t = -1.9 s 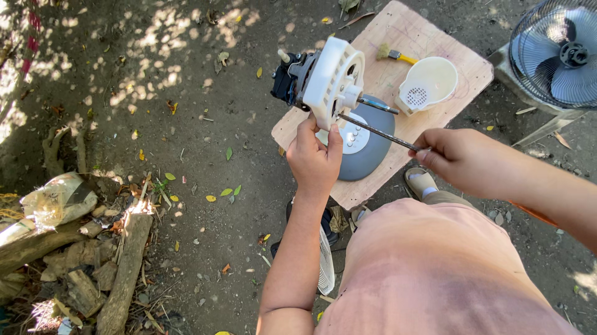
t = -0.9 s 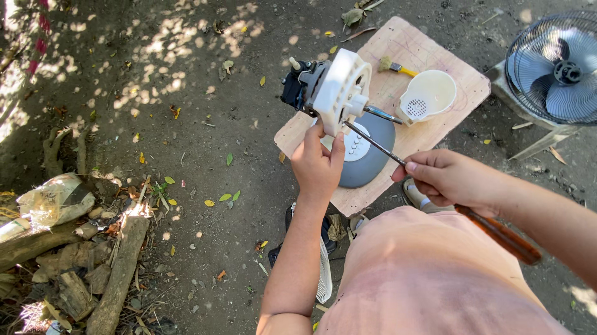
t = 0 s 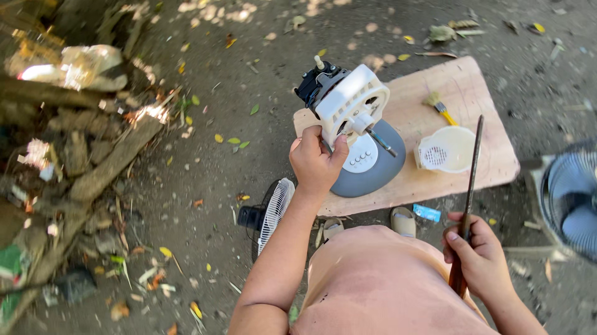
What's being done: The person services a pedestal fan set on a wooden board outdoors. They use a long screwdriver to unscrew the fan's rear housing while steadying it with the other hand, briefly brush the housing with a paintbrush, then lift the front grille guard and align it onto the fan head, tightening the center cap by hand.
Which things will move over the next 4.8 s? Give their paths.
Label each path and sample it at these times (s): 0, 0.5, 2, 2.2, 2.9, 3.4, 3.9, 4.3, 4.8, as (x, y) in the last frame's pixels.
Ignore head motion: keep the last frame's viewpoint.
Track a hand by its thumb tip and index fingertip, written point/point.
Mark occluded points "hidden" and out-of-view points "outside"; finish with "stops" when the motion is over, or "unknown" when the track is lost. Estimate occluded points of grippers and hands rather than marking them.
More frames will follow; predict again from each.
long screwdriver with brown handle: (468, 205) (465, 161) (434, 176) (430, 180) (429, 187) (429, 187) (429, 186) (432, 198) (432, 200)
left hand: (344, 137)/(325, 131) (333, 127)/(318, 120) (352, 116)/(339, 100) (351, 118)/(339, 104) (353, 120)/(341, 107) (354, 118)/(343, 108) (353, 119)/(344, 111) (354, 120)/(346, 113) (355, 124)/(342, 110)
right hand: (450, 234)/(450, 218) (475, 196)/(463, 174) (446, 211)/(437, 166) (441, 214)/(432, 170) (440, 223)/(432, 177) (439, 223)/(432, 178) (448, 226)/(438, 186) (439, 220)/(430, 200) (443, 224)/(432, 197)

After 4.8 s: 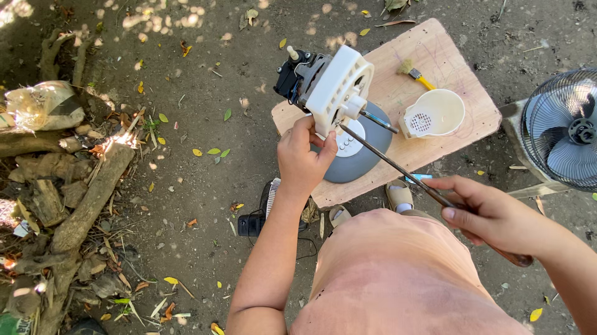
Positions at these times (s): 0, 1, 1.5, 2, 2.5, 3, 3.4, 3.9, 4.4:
long screwdriver with brown handle: (425, 188) (441, 78) (423, 81) (458, 120) stops
black wire fan grille: (580, 131) (580, 131) (580, 131) (580, 131) (580, 131) (580, 131) outside outside outside
black plastic lock nut ring: (585, 132) (585, 132) (585, 132) (585, 132) (585, 132) (585, 132) outside outside outside
left hand: (334, 133)/(318, 122) (426, 136)/(417, 141) (417, 148)/(411, 150) (420, 164)/(437, 162) outside/(592, 209) (568, 192)/(557, 188) (579, 146)/(562, 133) (574, 150)/(570, 152) (573, 151)/(575, 150)
right hand: (443, 213)/(425, 187) (455, 102)/(453, 85) (440, 110)/(435, 93) (479, 197)/(498, 161) outside/(559, 228) outside outside outside outside

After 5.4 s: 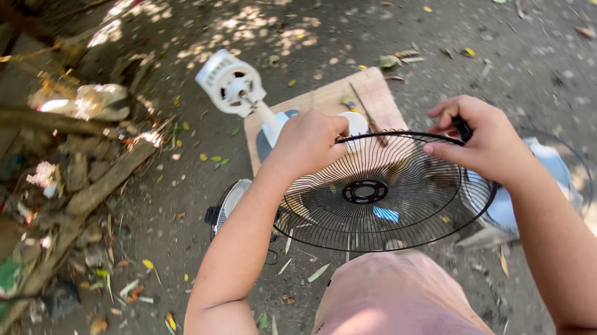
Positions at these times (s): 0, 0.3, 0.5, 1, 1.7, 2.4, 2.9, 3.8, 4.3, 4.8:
black wire fan grille: (365, 192) (332, 168) (327, 164) (279, 127) (274, 98) (258, 95) (259, 86) (280, 70) stops
black plastic lock nut ring: (462, 128) (417, 112) (416, 93) (378, 56) (372, 38) (339, 1) outside hidden hidden hidden
left hand: (343, 147)/(341, 139) (321, 127)/(310, 107) (254, 150)/(213, 122) (197, 183)/(199, 176) (180, 144)/(186, 138) (198, 159)/(196, 154) (206, 156)/(206, 153) (216, 138)/(216, 135) stops
right hand: (430, 149)/(447, 129) (399, 118)/(394, 106) (392, 96)/(394, 86) (350, 62)/(348, 52) (343, 40)/(341, 31) (309, 7)/(310, 3) outside outside outside outside

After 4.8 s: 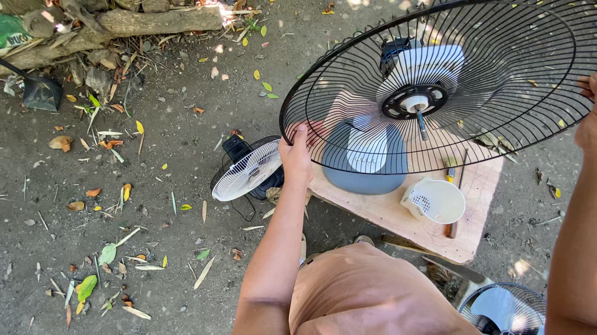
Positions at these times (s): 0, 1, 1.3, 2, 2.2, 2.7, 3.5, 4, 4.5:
black wire fan grille: (414, 101) (406, 103) (408, 104) (420, 102) (422, 102) (419, 108) (412, 107) (416, 117) (425, 129)
black plastic lock nut ring: hidden hidden hidden hidden hidden outside outside (486, 202) (418, 218)
left hand: (302, 127)/(305, 122) (296, 130)/(299, 126) (297, 133)/(299, 129) (304, 126)/(308, 120) (306, 125)/(308, 119) (359, 169)/(349, 154) (398, 108)/(416, 121) (405, 121)/(418, 133) (416, 129)/(431, 141)
right hand: (593, 70)/(581, 68) (584, 70)/(587, 57) (586, 63)/(590, 50) (596, 76)/(584, 77) outside outside (586, 107)/outside (454, 211)/(516, 190) (381, 216)/(459, 210)

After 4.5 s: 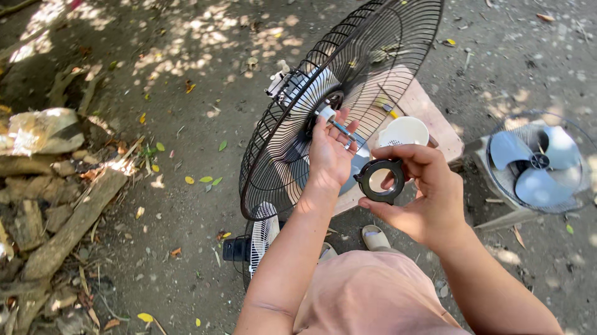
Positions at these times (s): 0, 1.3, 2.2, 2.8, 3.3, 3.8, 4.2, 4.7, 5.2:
black wire fan grille: (325, 114) (317, 119) (316, 119) (306, 102) (309, 108) (314, 111) (314, 110) stops
black plastic lock nut ring: (382, 180) (329, 129) (320, 123) (318, 119) (316, 119) (322, 122) (324, 121) (322, 117) (322, 116)
left hand: (321, 117)/(338, 113) (307, 130)/(324, 124) (321, 183)/(326, 176) (277, 200)/(228, 162) (239, 191)/(229, 162) (238, 186)/(226, 157) (238, 184)/(228, 155) (237, 180)/(227, 152) (238, 178)/(227, 150)
right hand: (362, 203)/(396, 149) (324, 143)/(329, 116) (319, 137)/(327, 113) (311, 136)/(326, 108) (304, 135)/(327, 107) (309, 137)/(334, 113) (317, 140)/(337, 112) (313, 129)/(330, 128) (316, 133)/(334, 104)

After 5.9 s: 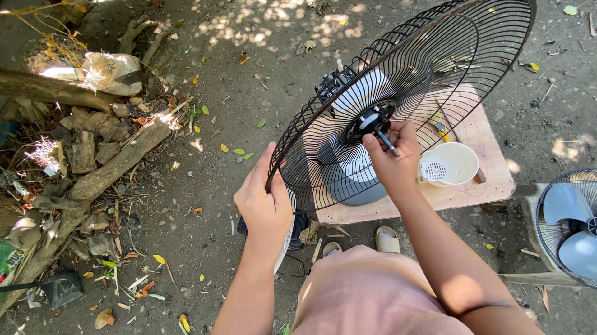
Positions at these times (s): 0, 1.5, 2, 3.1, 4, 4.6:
black wire fan grille: (369, 121) (378, 98) (384, 94) (385, 77) (337, 87) (336, 84)
black plastic lock nut ring: (373, 124) (383, 101) (387, 99) (412, 58) (412, 58) (366, 74)
left hand: (272, 174)/(269, 145) (285, 140)/(283, 109) (293, 129)/(291, 98) (271, 120)/(268, 100) (344, 122)/(329, 121) (350, 79)/(330, 100)
right hand: (367, 135)/(385, 130) (373, 108)/(391, 110) (370, 119)/(394, 106) (448, 85)/(473, 64) (447, 25)/(441, 19) (443, 21)/(437, 15)

